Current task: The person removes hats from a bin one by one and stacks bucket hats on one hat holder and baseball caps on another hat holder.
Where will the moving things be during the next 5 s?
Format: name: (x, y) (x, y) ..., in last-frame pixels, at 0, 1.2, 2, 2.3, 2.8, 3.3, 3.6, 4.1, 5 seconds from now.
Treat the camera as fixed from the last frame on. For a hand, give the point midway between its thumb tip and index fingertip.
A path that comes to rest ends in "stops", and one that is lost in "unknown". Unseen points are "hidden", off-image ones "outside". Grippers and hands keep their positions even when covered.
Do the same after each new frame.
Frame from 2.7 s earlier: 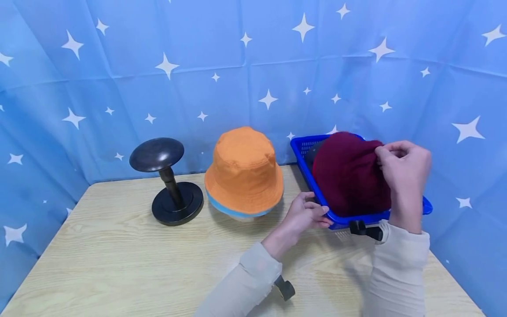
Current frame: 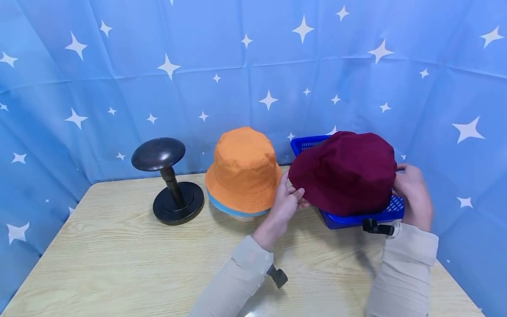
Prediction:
maroon bucket hat: (347, 173) (324, 150) (254, 141) (247, 142) (247, 147) (248, 149) (248, 151) (248, 154) (247, 159)
left hand: (307, 178) (282, 163) (222, 157) (216, 157) (215, 161) (214, 161) (216, 161) (217, 165) (218, 170)
right hand: (397, 170) (370, 146) (304, 138) (295, 142) (292, 149) (291, 151) (291, 154) (290, 158) (287, 162)

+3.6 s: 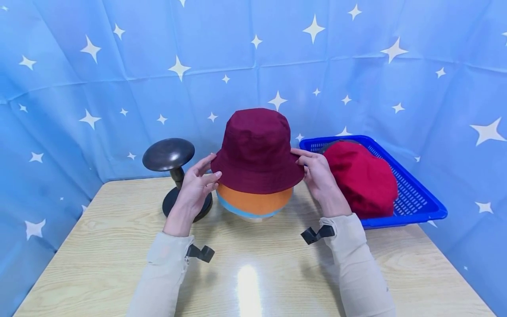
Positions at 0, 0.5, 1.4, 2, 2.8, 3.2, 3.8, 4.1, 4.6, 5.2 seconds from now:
maroon bucket hat: (257, 152) (257, 155) (255, 160) (255, 162) (255, 165) stops
left hand: (224, 162) (225, 165) (226, 171) stops
right hand: (300, 156) (299, 159) (295, 163) (294, 165) (293, 167) (293, 168) (293, 168) (294, 166) (292, 168) (292, 170)

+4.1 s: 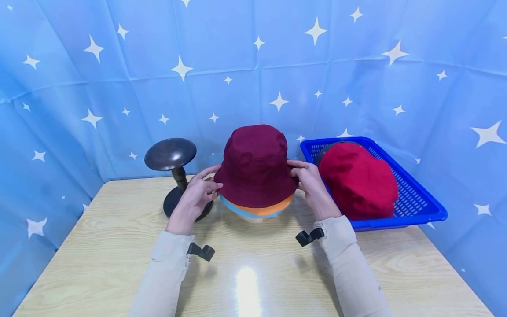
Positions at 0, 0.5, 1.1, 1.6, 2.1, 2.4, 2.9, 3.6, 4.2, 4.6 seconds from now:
left hand: (227, 174) (227, 174) (227, 175) (227, 175) (227, 175) (227, 175) (259, 187) (322, 199) (337, 198) (337, 199)
right hand: (295, 167) (294, 168) (293, 171) (298, 174) (299, 174) (302, 166) (338, 155) (387, 160) (379, 162) (388, 153)

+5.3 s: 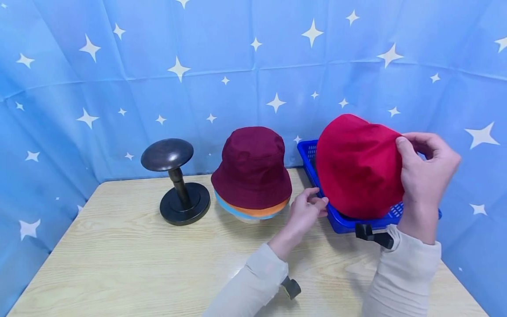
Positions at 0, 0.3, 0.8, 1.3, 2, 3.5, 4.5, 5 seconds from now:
red bucket hat: (360, 166) (350, 166) (336, 172) (337, 173) (345, 165) (273, 141) (257, 147) (257, 148)
left hand: (331, 193) (327, 188) (319, 191) (319, 192) (323, 185) (249, 167) (223, 155) (224, 157)
right hand: (407, 134) (395, 133) (389, 154) (378, 184) (387, 164) (322, 144) (300, 152) (299, 154)

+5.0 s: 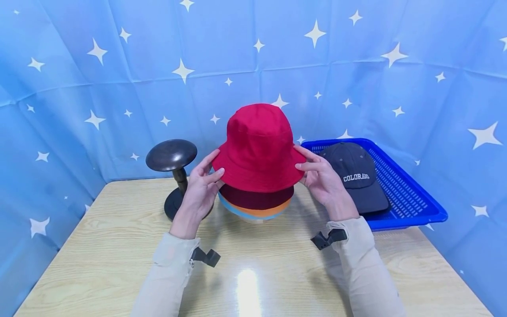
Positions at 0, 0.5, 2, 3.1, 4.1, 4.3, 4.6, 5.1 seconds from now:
red bucket hat: (259, 149) (258, 151) (257, 157) (256, 162) stops
left hand: (227, 158) (226, 160) (227, 166) (229, 171) (225, 168) (225, 168) (226, 168) (224, 172)
right hand: (301, 154) (300, 157) (295, 165) (293, 170) (296, 169) (297, 169) (297, 170) (300, 173)

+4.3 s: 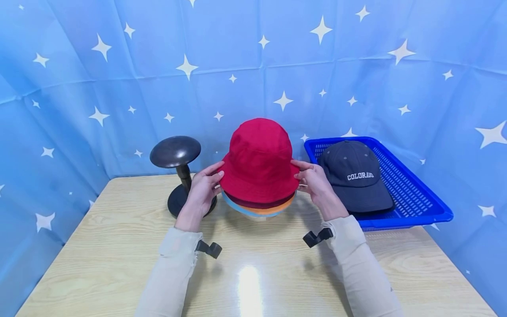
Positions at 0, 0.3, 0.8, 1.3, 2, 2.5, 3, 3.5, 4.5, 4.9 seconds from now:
gray Colorado baseball cap: (356, 174) (356, 174) (356, 174) (356, 174) (356, 174) (356, 174) (355, 166) (351, 158) (365, 124) (360, 126)
left hand: (229, 166) (230, 166) (227, 169) (227, 172) (316, 197) (341, 202) (342, 202) (342, 202) (341, 201) (338, 196)
right hand: (301, 168) (301, 168) (304, 171) (355, 159) (391, 172) (395, 172) (392, 173) (393, 165) (402, 151) (402, 148)

